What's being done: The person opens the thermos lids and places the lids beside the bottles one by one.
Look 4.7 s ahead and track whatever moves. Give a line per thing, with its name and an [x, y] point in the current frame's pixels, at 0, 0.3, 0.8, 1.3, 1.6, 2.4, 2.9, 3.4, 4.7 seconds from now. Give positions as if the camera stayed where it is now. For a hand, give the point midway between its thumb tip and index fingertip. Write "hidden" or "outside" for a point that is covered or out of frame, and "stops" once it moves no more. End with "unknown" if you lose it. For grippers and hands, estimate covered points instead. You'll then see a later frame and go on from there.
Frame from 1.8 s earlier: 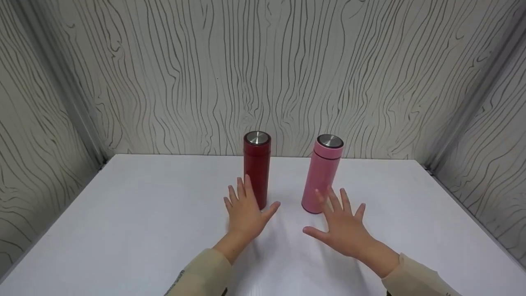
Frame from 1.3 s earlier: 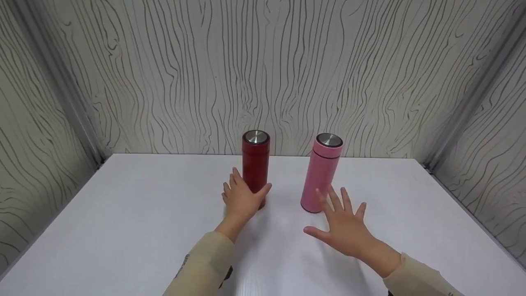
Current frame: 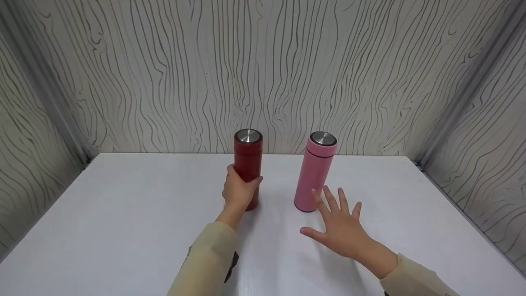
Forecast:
red thermos bottle: [247, 177] [247, 183] [251, 192] [254, 196] [260, 203] [271, 205] [273, 207] stops
red thermos lid: [248, 141] [247, 146] [254, 153] [265, 155] [274, 162] [298, 167] stops
left hand: [255, 178] [256, 182] [260, 189] [265, 193] [272, 199] [283, 207] [287, 209] stops

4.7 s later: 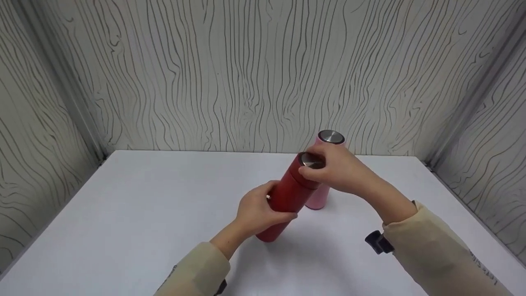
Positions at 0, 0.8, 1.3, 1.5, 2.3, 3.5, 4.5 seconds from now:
red thermos lid: [309, 167] [309, 163] [307, 165] [304, 162] [306, 161] [302, 159] [302, 158]
right hand: [308, 173] [308, 163] [308, 167] [307, 165] [306, 166] [302, 163] [302, 161]

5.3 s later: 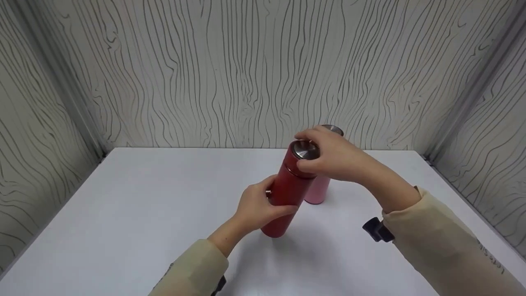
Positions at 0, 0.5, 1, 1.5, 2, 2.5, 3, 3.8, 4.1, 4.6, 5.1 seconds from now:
red thermos bottle: [286, 198] [286, 197] [285, 198] [285, 199] [285, 198] [285, 198] [279, 188] [266, 174] [267, 174] [267, 173] [265, 171]
red thermos lid: [303, 156] [302, 156] [302, 156] [303, 159] [302, 157] [303, 158] [311, 143] [328, 144] [330, 144] [330, 145] [327, 151]
left hand: [298, 198] [298, 198] [297, 198] [298, 200] [297, 199] [297, 198] [289, 191] [273, 178] stops
right hand: [304, 157] [303, 159] [303, 159] [302, 163] [302, 161] [302, 162] [310, 147] [330, 148] [331, 149] [332, 150] [332, 156]

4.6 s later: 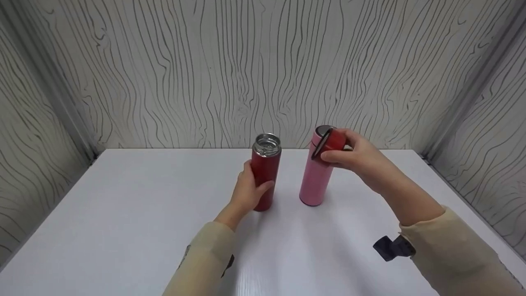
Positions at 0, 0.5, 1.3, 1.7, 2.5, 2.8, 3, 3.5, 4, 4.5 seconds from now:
red thermos lid: [330, 146] [326, 152] [311, 180] [291, 199] [271, 223] [272, 226] stops
left hand: [271, 177] [269, 176] [248, 174] [230, 177] [228, 183] [228, 184] [229, 185] [233, 189] [239, 192] [246, 195]
right hand: [331, 151] [331, 157] [314, 185] [294, 204] [276, 231] [278, 234] [277, 236] [282, 227] [290, 221] [301, 216]

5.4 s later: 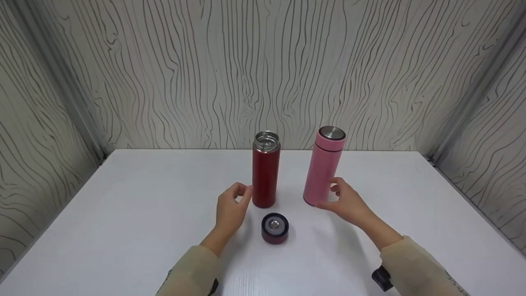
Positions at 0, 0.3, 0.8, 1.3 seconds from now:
right hand: [328, 200] [332, 197] [340, 182] [332, 173]

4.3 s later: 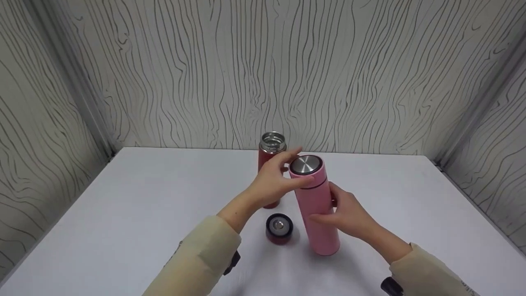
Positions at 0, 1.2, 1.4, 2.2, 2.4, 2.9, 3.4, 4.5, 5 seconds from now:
pink thermos bottle: [317, 215] [321, 212] [321, 214] [322, 209] [320, 213] [319, 207] [321, 208] [316, 204] [316, 203]
pink thermos lid: [307, 170] [312, 166] [310, 166] [311, 164] [308, 164] [314, 159] [313, 159] [311, 153] [314, 152]
left hand: [314, 169] [322, 166] [322, 164] [325, 161] [323, 161] [323, 159] [324, 159] [320, 153] [325, 152]
right hand: [317, 208] [321, 206] [320, 208] [320, 204] [319, 207] [321, 200] [321, 200] [317, 196] [319, 196]

